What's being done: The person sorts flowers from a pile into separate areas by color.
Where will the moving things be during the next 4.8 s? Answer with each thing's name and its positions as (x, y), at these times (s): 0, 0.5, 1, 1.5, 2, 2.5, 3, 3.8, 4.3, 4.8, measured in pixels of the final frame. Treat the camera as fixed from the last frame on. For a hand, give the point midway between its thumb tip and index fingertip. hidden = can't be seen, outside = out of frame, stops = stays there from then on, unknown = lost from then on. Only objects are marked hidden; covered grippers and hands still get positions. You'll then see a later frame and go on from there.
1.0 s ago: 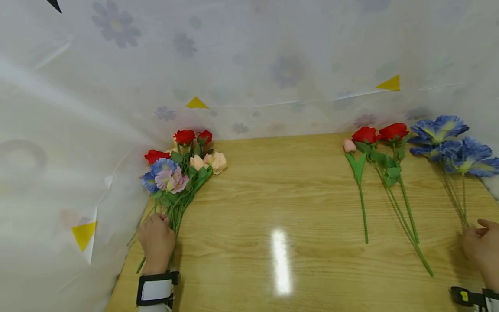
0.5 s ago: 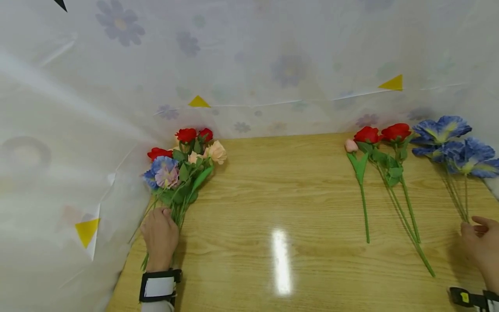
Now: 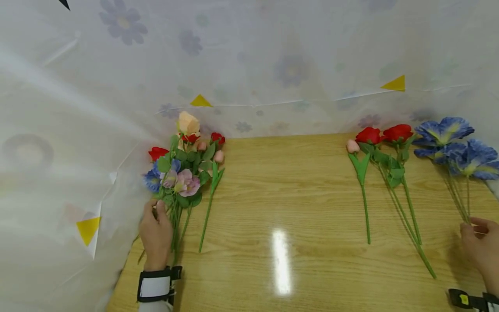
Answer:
peach rose: (173, 156) (157, 146) (190, 134) (238, 144) (239, 149) (275, 145) (325, 148) (335, 159) (332, 163) (332, 163)
pink tulip: (214, 185) (214, 185) (214, 185) (214, 185) (214, 185) (214, 185) (214, 185) (217, 188) (213, 188) (211, 175)
left hand: (163, 203) (165, 201) (209, 191) (266, 205) (277, 213) (249, 207) (211, 218) (207, 224) (207, 220) (214, 212)
right hand: (477, 223) (467, 216) (389, 201) (293, 221) (281, 237) (317, 216) (356, 207) (364, 209) (351, 216) (346, 214)

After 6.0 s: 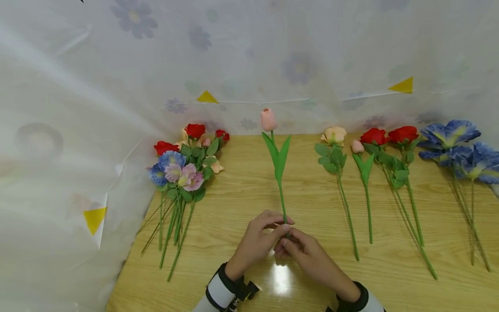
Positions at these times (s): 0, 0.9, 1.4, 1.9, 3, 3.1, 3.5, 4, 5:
pink tulip: (278, 167) (314, 155) (379, 143) (371, 158) (363, 174) stops
large red rose: (165, 150) (165, 150) (165, 150) (166, 150) (146, 158) (142, 157) (119, 149) (95, 136) (297, 123)
left hand: (293, 226) (192, 204) (167, 211) (164, 217) (143, 209) (140, 209) (120, 209) (115, 205) (287, 197)
right hand: (283, 240) (341, 221) (384, 203) (385, 204) (380, 210) (378, 211) (371, 212) (370, 210) (326, 217)

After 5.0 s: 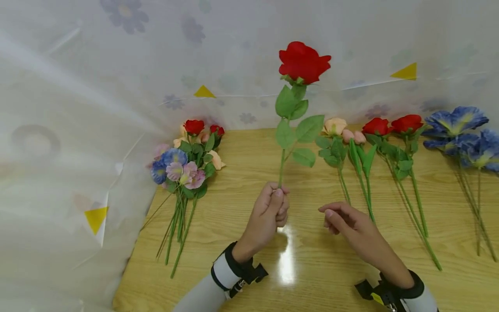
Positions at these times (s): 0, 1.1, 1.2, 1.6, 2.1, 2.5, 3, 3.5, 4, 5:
large red rose: (294, 117) (338, 127) (357, 128) (410, 134) (432, 140) (416, 155) (411, 155) stops
blue iris: (167, 163) (167, 163) (167, 163) (167, 163) (167, 163) (167, 163) (166, 161) (155, 152) (147, 140) (148, 134)
pink iris: (186, 174) (186, 174) (186, 174) (186, 174) (186, 174) (186, 174) (186, 174) (169, 167) (147, 182) (139, 163)
left hand: (286, 193) (262, 190) (240, 190) (191, 208) (184, 216) (184, 218) (174, 216) (167, 207) (159, 204) (165, 185)
right hand: (327, 212) (355, 207) (368, 205) (414, 206) (444, 207) (437, 208) (435, 210) (427, 209) (427, 209) (423, 210)

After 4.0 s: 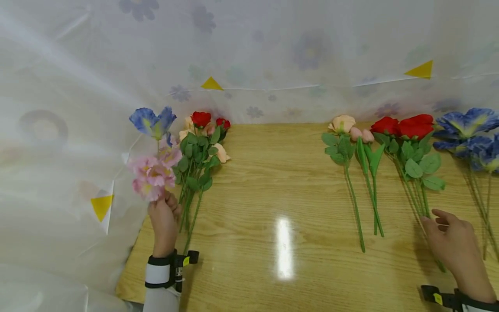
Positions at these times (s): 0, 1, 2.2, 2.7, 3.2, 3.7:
blue iris: (155, 132) (156, 126) (210, 134) (273, 142) (288, 150) (351, 145)
pink iris: (154, 173) (146, 155) (169, 151) stops
left hand: (165, 195) (171, 178) (250, 191) (296, 210) (304, 212) (245, 195)
right hand: (434, 211) (429, 212) (369, 205) (303, 212) (298, 222) (365, 209)

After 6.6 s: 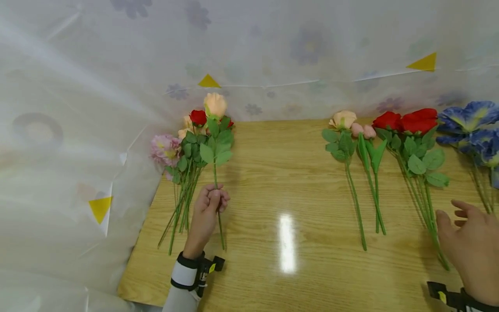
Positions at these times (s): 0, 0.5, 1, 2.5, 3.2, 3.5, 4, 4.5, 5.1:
peach rose: (216, 146) (260, 143) (273, 146) (345, 140) (327, 160) stops
small red rosebud: (228, 127) (228, 127) (228, 127) (228, 127) (210, 138) (209, 137) (210, 134) (224, 88) (257, 89)
left hand: (222, 188) (264, 195) (295, 201) (181, 204) (182, 209) (179, 205) (189, 194) (208, 187) (279, 202)
right hand: (455, 207) (351, 203) (299, 208) (369, 188) (360, 197) (357, 197) (356, 197) (339, 198) (296, 212)

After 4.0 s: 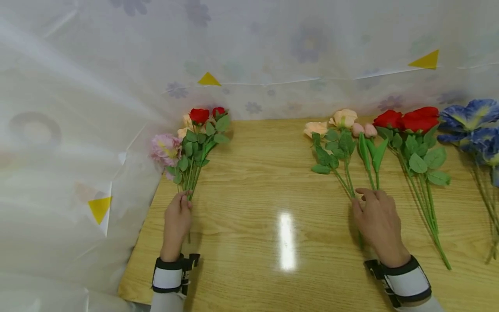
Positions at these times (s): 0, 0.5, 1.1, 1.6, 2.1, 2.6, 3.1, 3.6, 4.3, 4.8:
small red rosebud: (212, 134) (226, 87) (260, 88) (245, 103) (303, 91) (376, 98) (412, 124) (416, 136) stops
red rose: (198, 126) (198, 126) (198, 126) (198, 126) (198, 126) (198, 126) (198, 126) (198, 128) (208, 132) (180, 101)
left hand: (190, 194) (209, 187) (281, 202) (302, 208) (255, 194) (205, 197) (198, 192) (192, 196) (185, 186) (185, 176)
right hand: (357, 196) (340, 197) (298, 212) (303, 217) (355, 204) (418, 209) (453, 227) (461, 235) (447, 233) (452, 233)

